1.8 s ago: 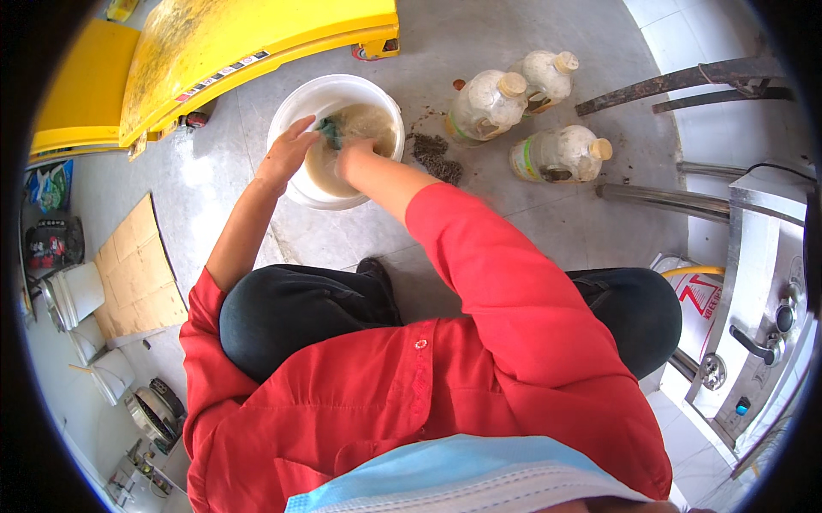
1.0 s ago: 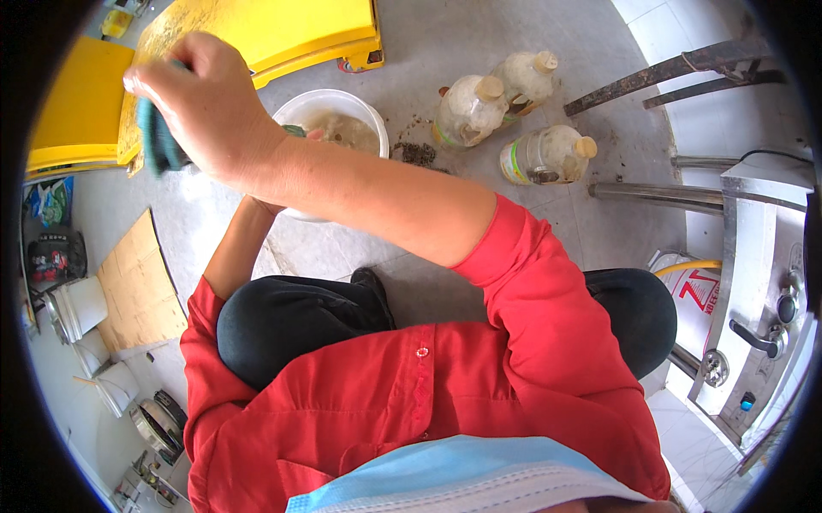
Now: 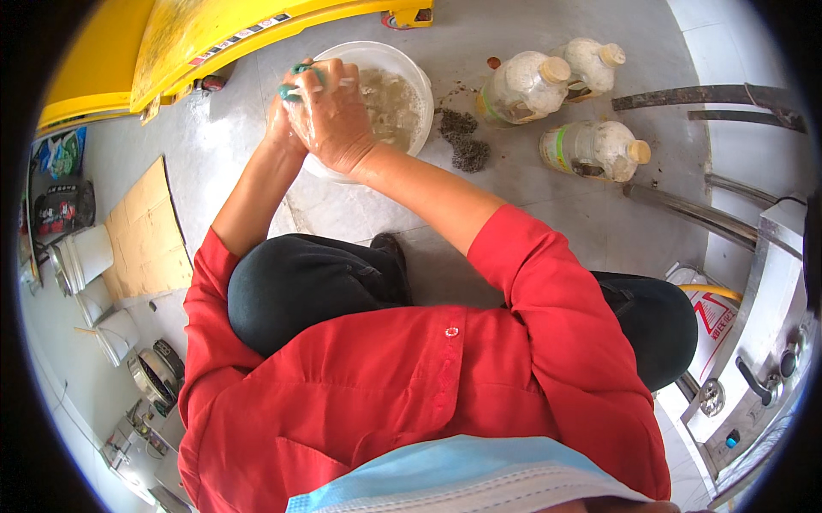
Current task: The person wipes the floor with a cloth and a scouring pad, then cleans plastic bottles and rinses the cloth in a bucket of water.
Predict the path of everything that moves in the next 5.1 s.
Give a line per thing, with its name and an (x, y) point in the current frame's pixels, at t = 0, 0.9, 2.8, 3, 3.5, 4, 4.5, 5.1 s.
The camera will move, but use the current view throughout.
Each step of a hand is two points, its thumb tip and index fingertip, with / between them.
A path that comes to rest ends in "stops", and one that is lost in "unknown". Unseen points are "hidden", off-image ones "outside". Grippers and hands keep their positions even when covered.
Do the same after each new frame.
green cloth: (295, 85) (362, 106) (272, 108) (276, 108) (306, 92) (295, 116) (295, 111) (295, 87)
left hand: (303, 68)/(320, 67) (358, 134)/(357, 129) (273, 80)/(294, 81) (280, 87)/(300, 85) (281, 72)/(289, 58) (283, 82)/(313, 73) (294, 88)/(316, 82) (260, 83)/(295, 79)
right hand: (285, 113)/(288, 82) (357, 138)/(359, 114) (276, 139)/(276, 91) (280, 117)/(294, 91) (324, 53)/(317, 60) (292, 107)/(280, 86) (294, 116)/(296, 99) (278, 119)/(330, 53)

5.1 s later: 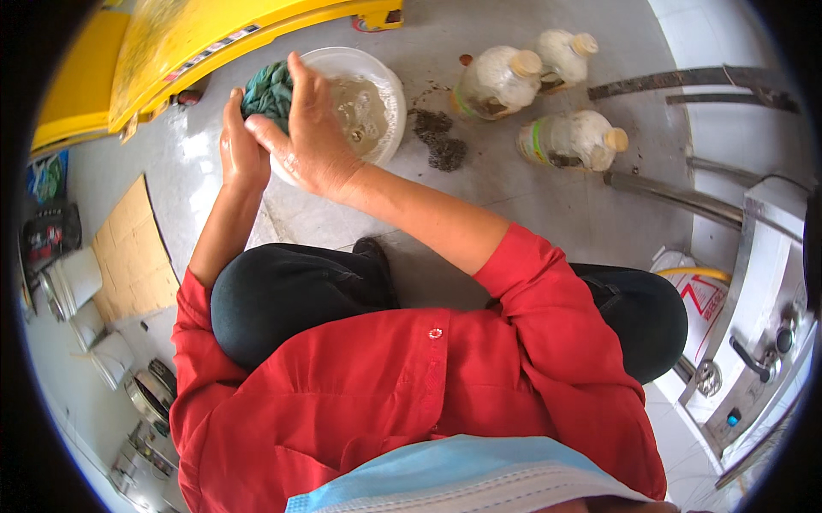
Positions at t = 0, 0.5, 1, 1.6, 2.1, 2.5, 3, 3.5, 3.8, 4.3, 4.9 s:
green cloth: (267, 96) (466, 200) (589, 246) (587, 192) (583, 209) (631, 171) (667, 225) (629, 135) (666, 210) (623, 114) (619, 123)
left hand: (233, 94)/(268, 88) (405, 81)/(413, 98) (511, 128)/(533, 121) (596, 145)/(628, 129) (593, 152)/(613, 129) (593, 154)/(614, 133) (589, 154)/(611, 131) stops
right hand: (252, 130)/(301, 60) (470, 212)/(455, 156) (587, 243)/(600, 225) (576, 212)/(582, 191) (571, 226)/(577, 210) (626, 176)/(633, 167) (657, 195)/(661, 195) (638, 141)/(642, 134) (663, 193)/(669, 199) (640, 121)/(647, 113) (633, 131)/(638, 124)

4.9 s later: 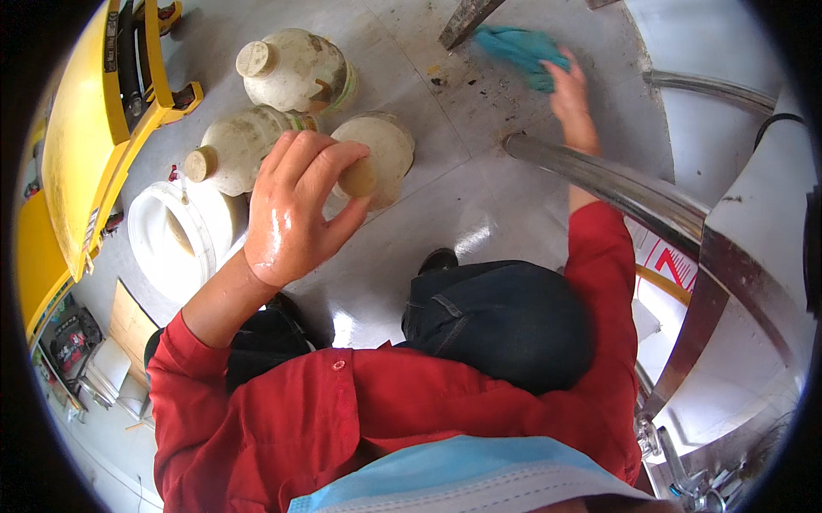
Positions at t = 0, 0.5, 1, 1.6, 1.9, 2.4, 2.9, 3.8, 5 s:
green cloth: (524, 54) (536, 134) (523, 37) (382, 54) (510, 42) (441, 94) (441, 92) (507, 174) (455, 179)
dirty plastic bottle with yellow cap: (374, 159) (386, 155) (357, 168) (341, 186) (336, 188) stops
left hand: (352, 196)/(358, 153) (367, 185)/(365, 148) (328, 209)/(314, 179) (317, 222)/(307, 194) (314, 225)/(300, 195) stops
right hand: (544, 60)/(554, 46) (508, 159)/(541, 157) (521, 54)/(556, 54) (380, 68)/(402, 48) (509, 42)/(532, 40) (399, 108)/(403, 79) (441, 122)/(459, 98) (501, 212)/(515, 189) (464, 225)/(462, 203)

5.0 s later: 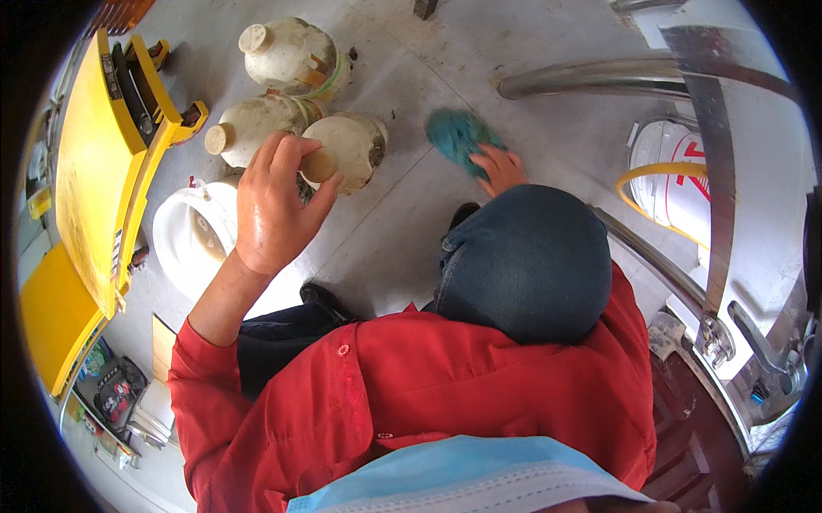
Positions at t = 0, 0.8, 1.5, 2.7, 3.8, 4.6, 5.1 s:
green cloth: (461, 137) (439, 124) (498, 8) (562, 35) (408, 88) (421, 121) (413, 117)
dirty plastic bottle with yellow cap: (345, 151) (347, 148) (346, 141) (345, 145) (317, 172) (263, 100) outside
left hand: (329, 178)/(313, 150) (330, 176)/(314, 143) (324, 185)/(312, 151) (321, 187)/(309, 150) (331, 177)/(308, 145) (304, 16)/(268, 8) outside
right hand: (480, 180)/(473, 158) (468, 154)/(454, 129) (502, 21)/outside (570, 58)/(580, 40) (426, 87)/(423, 56) (443, 142)/(431, 118) (442, 141)/(431, 115)

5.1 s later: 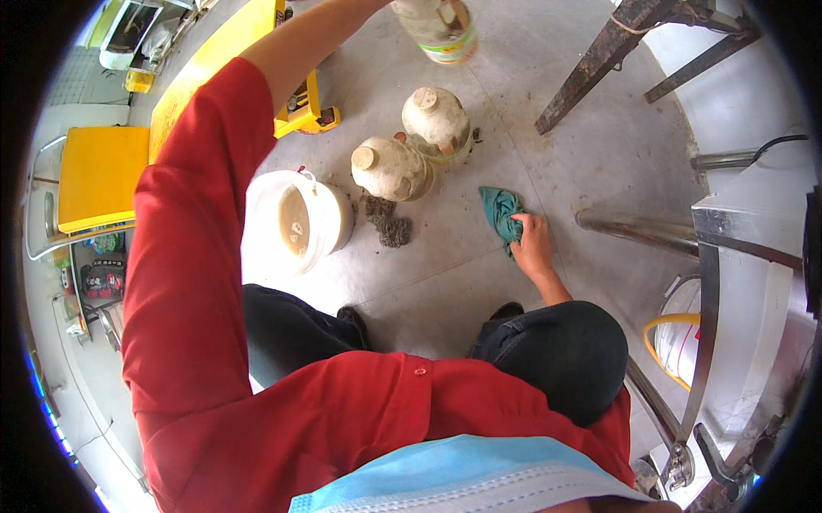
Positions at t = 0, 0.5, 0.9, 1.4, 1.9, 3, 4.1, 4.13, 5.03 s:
green cloth: (502, 213) (501, 215) (508, 216) (510, 213) (512, 211) (509, 212) (461, 222) (464, 212) (470, 228)
dirty plastic bottle with yellow cap: (437, 26) (369, 41) (320, 45) stops
dirty plastic bottle with cream cap: (437, 123) (437, 123) (453, 131) (429, 101) (230, 76) (170, 111) stops
dirty plastic bottle with beige cap: (390, 169) (390, 169) (390, 169) (390, 169) (390, 169) (390, 169) (359, 123) (358, 122) (354, 117)
steel wool scouring pad: (387, 221) (387, 221) (387, 221) (387, 221) (387, 221) (387, 221) (387, 221) (387, 221) (416, 224)
left hand: outside outside (448, 117)/(433, 92) (411, 71)/(388, 49) (152, 26)/(151, 43) (378, 65)/(367, 46) (338, 87)/(320, 88) (336, 87)/(319, 85) (411, 217)/(412, 202)
right hand: (516, 242)/(517, 218) (518, 245)/(516, 220) (524, 242)/(521, 218) (525, 239)/(523, 215) (528, 237)/(526, 213) (527, 240)/(523, 217) (485, 243)/(462, 226) (486, 236)/(465, 219) (488, 253)/(472, 231)

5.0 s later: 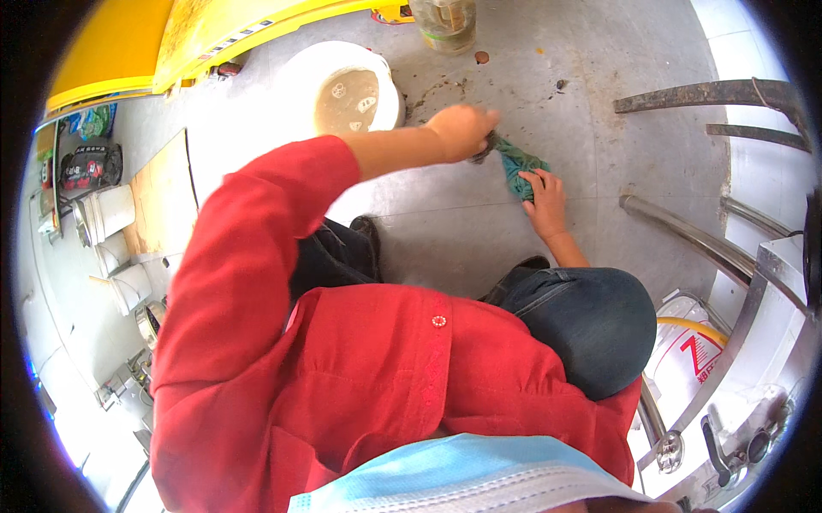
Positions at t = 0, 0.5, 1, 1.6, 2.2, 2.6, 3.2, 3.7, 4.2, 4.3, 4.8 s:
green cloth: (520, 171) (526, 163) (416, 182) (415, 106) (470, 75) (493, 57) (575, 82) (599, 52) (582, 44) (585, 58) (573, 82)
white bucket of dirty water: (342, 100) (342, 100) (360, 110) (281, 118) (262, 132) (264, 127) (293, 107) (306, 93) stops
steel wool scouring pad: (482, 147) (306, 78) hidden hidden hidden hidden hidden hidden hidden hidden hidden
left hand: (476, 138)/(482, 124) (299, 73)/(291, 52) (297, 132)/(306, 129) (245, 163)/(256, 156) (235, 176)/(246, 167) (238, 171)/(249, 163) (253, 140)/(265, 134) (262, 121)/(275, 115) stops
right hand: (529, 201)/(523, 174) (532, 171)/(520, 144) (434, 206)/(405, 195) (408, 135)/(396, 116) (479, 95)/(466, 72) (490, 80)/(486, 55) (574, 112)/(580, 85) (606, 59)/(621, 49) (590, 42)/(599, 34) (597, 68)/(608, 54) (582, 82)/(599, 81)

